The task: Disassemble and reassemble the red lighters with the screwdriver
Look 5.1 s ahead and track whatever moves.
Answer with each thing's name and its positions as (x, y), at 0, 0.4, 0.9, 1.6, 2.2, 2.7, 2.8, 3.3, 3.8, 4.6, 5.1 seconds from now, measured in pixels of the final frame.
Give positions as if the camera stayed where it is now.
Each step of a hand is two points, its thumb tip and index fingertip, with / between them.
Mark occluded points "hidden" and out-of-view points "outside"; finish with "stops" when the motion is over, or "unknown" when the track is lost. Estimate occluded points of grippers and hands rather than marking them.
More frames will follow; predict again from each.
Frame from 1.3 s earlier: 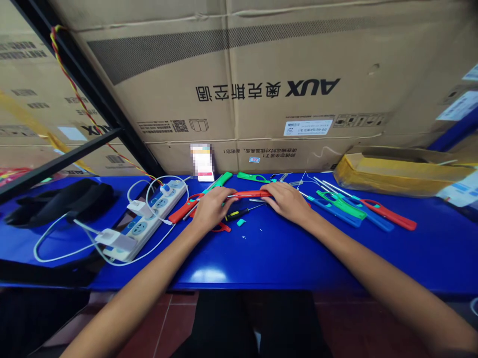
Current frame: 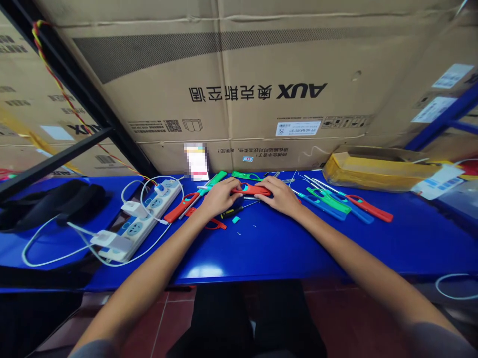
red lighter body: (251, 192) (251, 192) (250, 195) (248, 199) (249, 198) (248, 202) stops

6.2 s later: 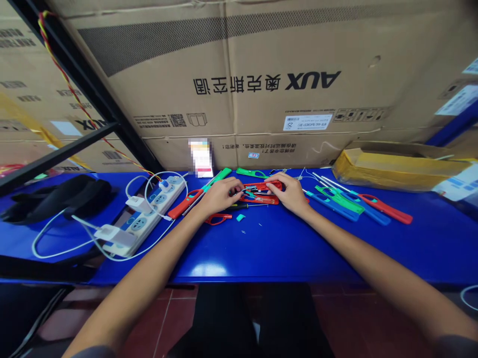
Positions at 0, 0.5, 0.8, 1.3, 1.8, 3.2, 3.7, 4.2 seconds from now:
left hand: (241, 192)/(243, 191) (241, 189)/(240, 190) (245, 191)/(242, 192) (245, 194)/(243, 196) (255, 196)/(255, 192) (256, 199)/(257, 194) (254, 199)/(257, 195) (254, 198)/(254, 198)
right hand: (268, 183)/(266, 183) (265, 190)/(264, 184) (260, 191)/(258, 183) (259, 190)/(257, 190) (256, 193)/(255, 192) (260, 193)/(258, 188) (267, 190)/(266, 187) (265, 192)/(262, 188)

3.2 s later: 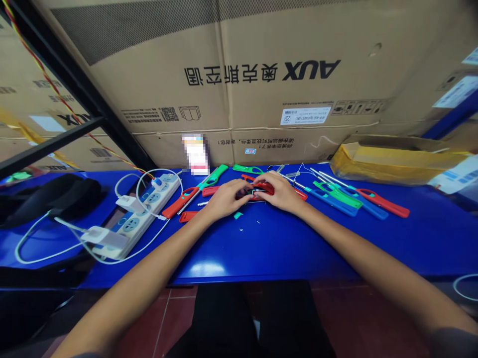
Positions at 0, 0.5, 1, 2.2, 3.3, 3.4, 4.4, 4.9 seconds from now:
right hand: (258, 191)/(256, 186) (264, 188)/(264, 184) (263, 189)/(260, 185) (264, 183)/(261, 179) (254, 194)/(251, 189) stops

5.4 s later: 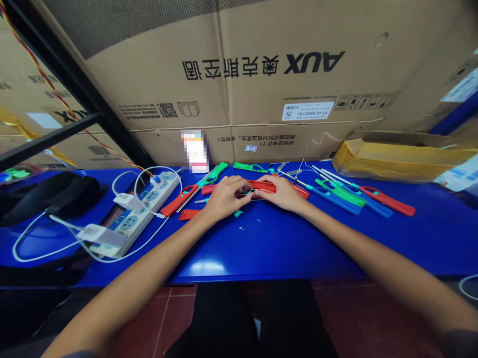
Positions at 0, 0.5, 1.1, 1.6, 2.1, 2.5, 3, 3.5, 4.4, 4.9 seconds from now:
left hand: (252, 193)/(251, 191) (250, 191)/(250, 191) (252, 190)/(252, 187) (250, 187)/(253, 187) (250, 189)/(254, 189) (251, 190)/(255, 189) (250, 189)/(251, 188) (249, 194)/(243, 191) (245, 187)/(244, 189) (246, 185)/(243, 187)

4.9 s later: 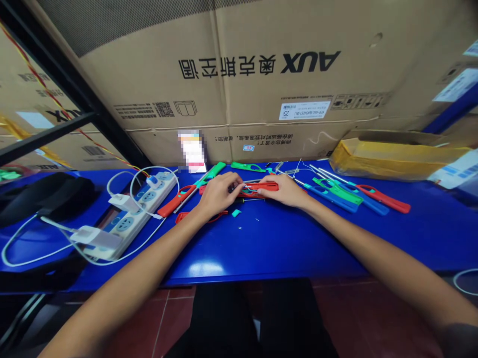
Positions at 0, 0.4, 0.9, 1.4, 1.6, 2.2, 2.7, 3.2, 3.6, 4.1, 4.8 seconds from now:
red lighter casing half: (263, 185) (262, 183) (261, 184) (260, 185) (260, 185) (260, 184) (257, 185) (256, 184) (253, 186) stops
right hand: (259, 191)/(256, 190) (258, 188)/(255, 186) (257, 188)/(254, 187) (257, 190)/(255, 191) (257, 191)/(255, 191) (258, 190)/(256, 189) (258, 190)/(256, 189) (260, 187)/(255, 184) (262, 188)/(256, 186) (260, 188)/(251, 186) (259, 190)/(245, 184)

